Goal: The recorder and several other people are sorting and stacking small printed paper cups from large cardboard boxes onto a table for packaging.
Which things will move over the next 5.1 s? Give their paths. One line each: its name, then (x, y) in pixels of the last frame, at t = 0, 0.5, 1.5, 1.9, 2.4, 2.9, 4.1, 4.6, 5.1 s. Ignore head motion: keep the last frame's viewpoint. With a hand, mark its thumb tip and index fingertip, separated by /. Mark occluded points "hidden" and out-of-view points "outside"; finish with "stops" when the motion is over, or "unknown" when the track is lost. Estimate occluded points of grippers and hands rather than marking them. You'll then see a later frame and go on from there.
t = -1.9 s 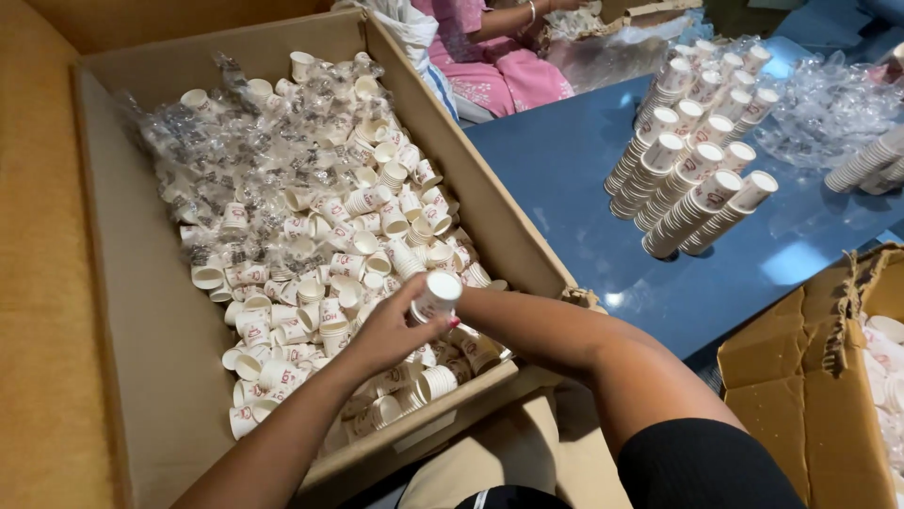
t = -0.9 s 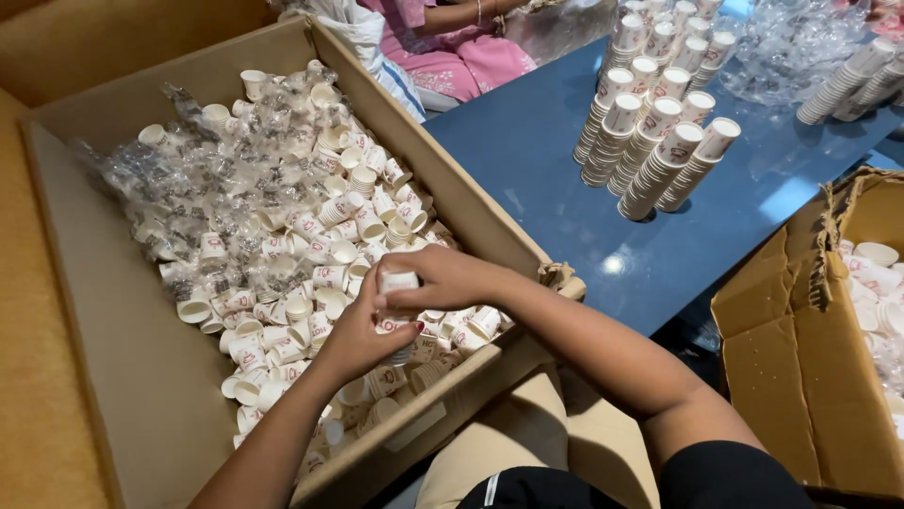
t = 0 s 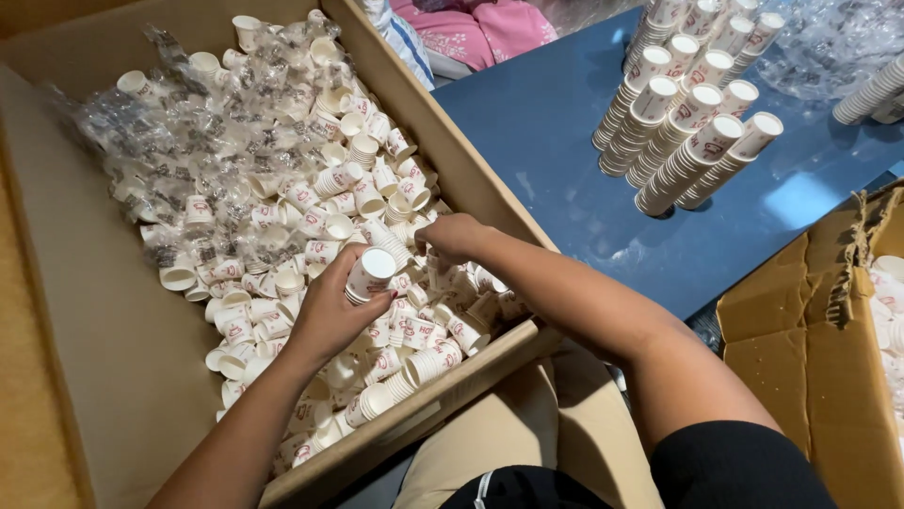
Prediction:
stack of nested paper cups: (369, 276) (364, 269) (388, 273) (390, 274) (375, 267) (380, 278) (402, 270) (392, 273) (373, 258)
white paper cup with red print: hidden hidden hidden (447, 277) (420, 186) (399, 230) hidden hidden hidden
left hand: (390, 295)/(380, 258) (389, 283)/(365, 244) (407, 288)/(383, 251) (413, 288)/(388, 252) (396, 275)/(360, 219) (406, 283)/(374, 218) (409, 288)/(401, 237) (406, 295)/(404, 250) (389, 277)/(372, 235)
right hand: (442, 274)/(423, 250) (429, 272)/(423, 235) (453, 289)/(434, 269) (445, 270)/(427, 263) (420, 174)/(407, 162) (383, 245)/(374, 245) (461, 298)/(444, 280) (446, 266)/(446, 249) (420, 184)/(427, 175)

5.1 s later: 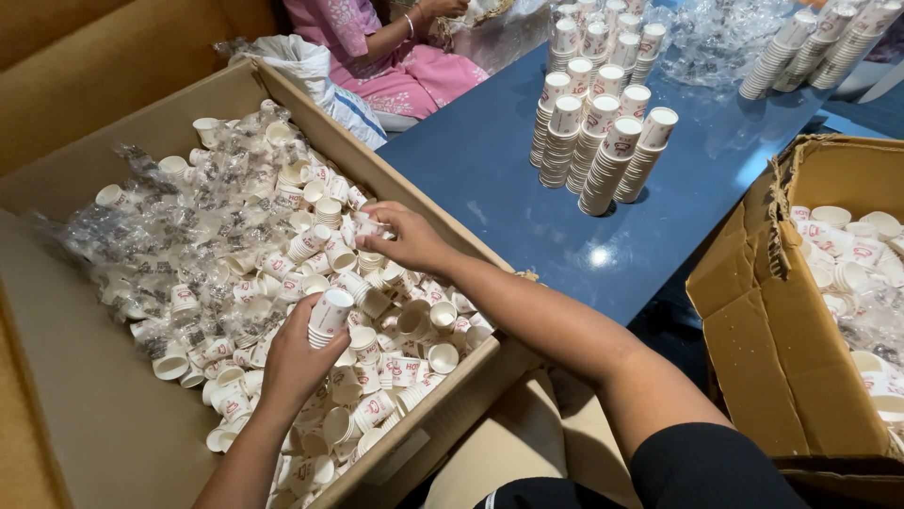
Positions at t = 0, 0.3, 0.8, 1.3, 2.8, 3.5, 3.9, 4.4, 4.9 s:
stack of nested paper cups: (328, 318) (325, 320) (330, 330) (330, 345) (348, 325) (339, 335) (342, 322) (334, 330) (326, 317)
white paper cup with red print: (371, 229) (353, 254) (368, 284) (329, 317) hidden hidden hidden hidden hidden
white paper cup with red print: hidden hidden hidden hidden (397, 298) (322, 284) hidden hidden hidden
left hand: (345, 332)/(324, 297) (344, 333)/(322, 300) (346, 346)/(326, 305) (361, 374)/(345, 347) (360, 329)/(338, 300) (344, 315)/(294, 278) (347, 318)/(332, 282) (344, 321)/(331, 280) (325, 308)/(308, 280)
right hand: (360, 241)/(368, 232) (367, 270)/(359, 247) (365, 315)/(368, 290) (363, 348)/(292, 329) (404, 284)/(399, 279) (337, 298)/(325, 302) (347, 263)/(356, 270) (402, 311)/(386, 295) (381, 275)/(378, 239)

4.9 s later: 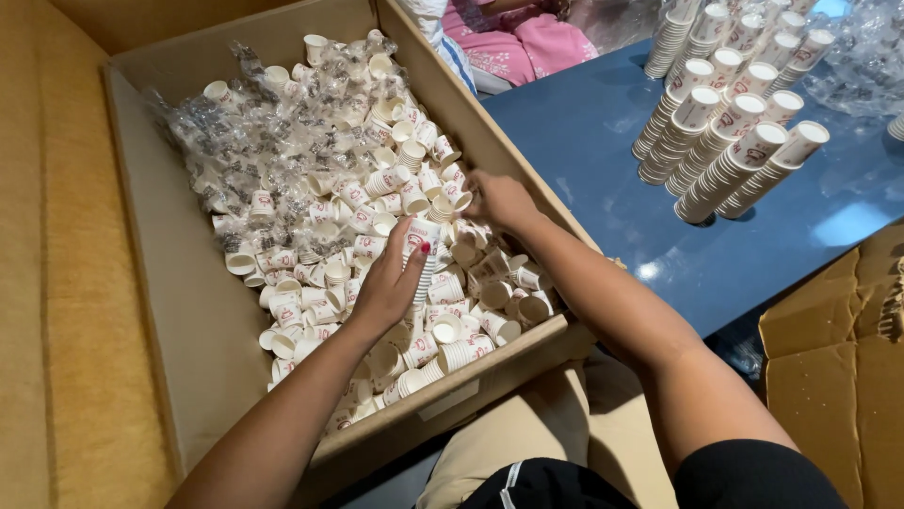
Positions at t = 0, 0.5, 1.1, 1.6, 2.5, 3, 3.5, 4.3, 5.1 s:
stack of nested paper cups: (418, 257) (419, 257) (417, 270) (435, 272) (424, 265) (416, 275) (415, 272) (423, 263) (423, 263)
white paper cup with red print: (458, 195) (466, 181) (424, 233) hidden hidden hidden hidden hidden hidden
white paper cup with red print: hidden hidden hidden hidden (454, 250) (432, 223) (433, 227) hidden hidden
left hand: (421, 249)/(409, 216) (432, 259)/(412, 226) (431, 261)/(404, 211) (448, 278)/(438, 227) (433, 262)/(416, 227) (428, 270)/(408, 227) (438, 264)/(405, 214) (420, 249)/(419, 240) (423, 251)/(423, 243)
right hand: (467, 232)/(473, 196) (459, 206)/(457, 158) (426, 246)/(409, 210) (484, 277)/(472, 258) (448, 234)/(438, 227) (454, 231)/(414, 207) (431, 239)/(421, 218) (479, 301)/(480, 280) (419, 273)/(410, 268)

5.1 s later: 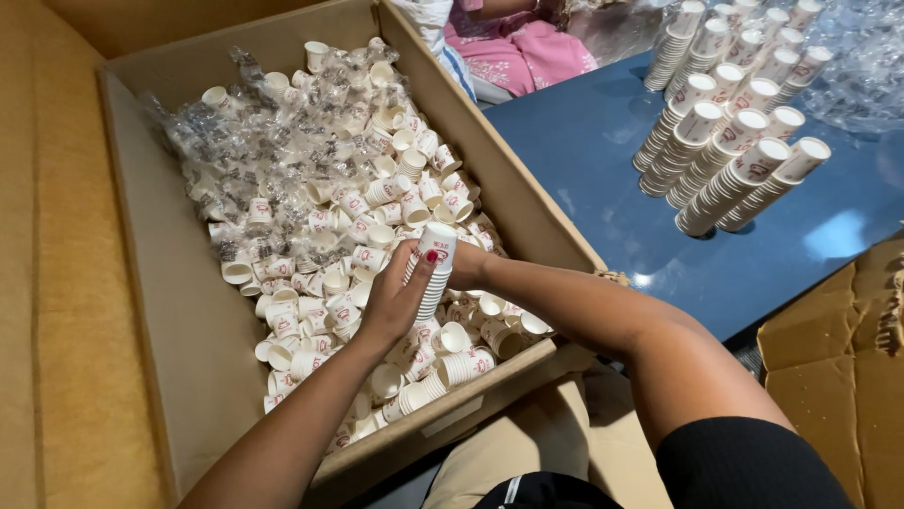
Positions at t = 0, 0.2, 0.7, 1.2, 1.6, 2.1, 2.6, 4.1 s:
stack of nested paper cups: (429, 270) (428, 270) (427, 284) (425, 264) (410, 294) (435, 275) (442, 277) (424, 271)
white paper cup with red print: hidden hidden (464, 209) (464, 218) (421, 271) hidden hidden hidden
left hand: (429, 259)/(429, 249) (428, 258)/(428, 247) (431, 275)/(424, 264) (425, 270)/(411, 251) (433, 285)/(406, 263) (447, 277)/(433, 263) (453, 283)/(439, 264) (435, 275)/(421, 258)
right hand: (423, 277)/(414, 272) (441, 252)/(435, 238) (455, 226)/(461, 207) (464, 216)/(445, 211) (425, 278)/(411, 258) (474, 295)/(472, 283) (459, 297)/(444, 290) (453, 270)/(432, 231)

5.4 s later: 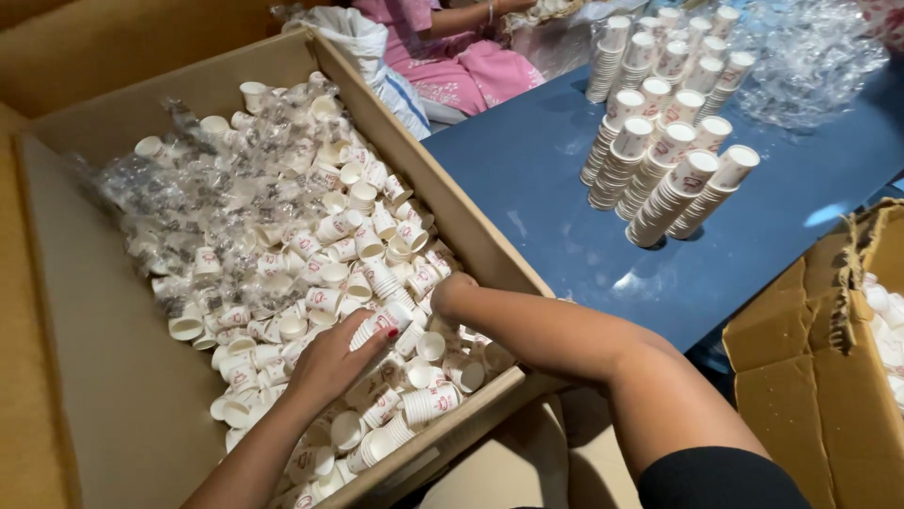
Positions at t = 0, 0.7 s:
right hand: (462, 324)/(457, 310) (458, 303)/(458, 291)

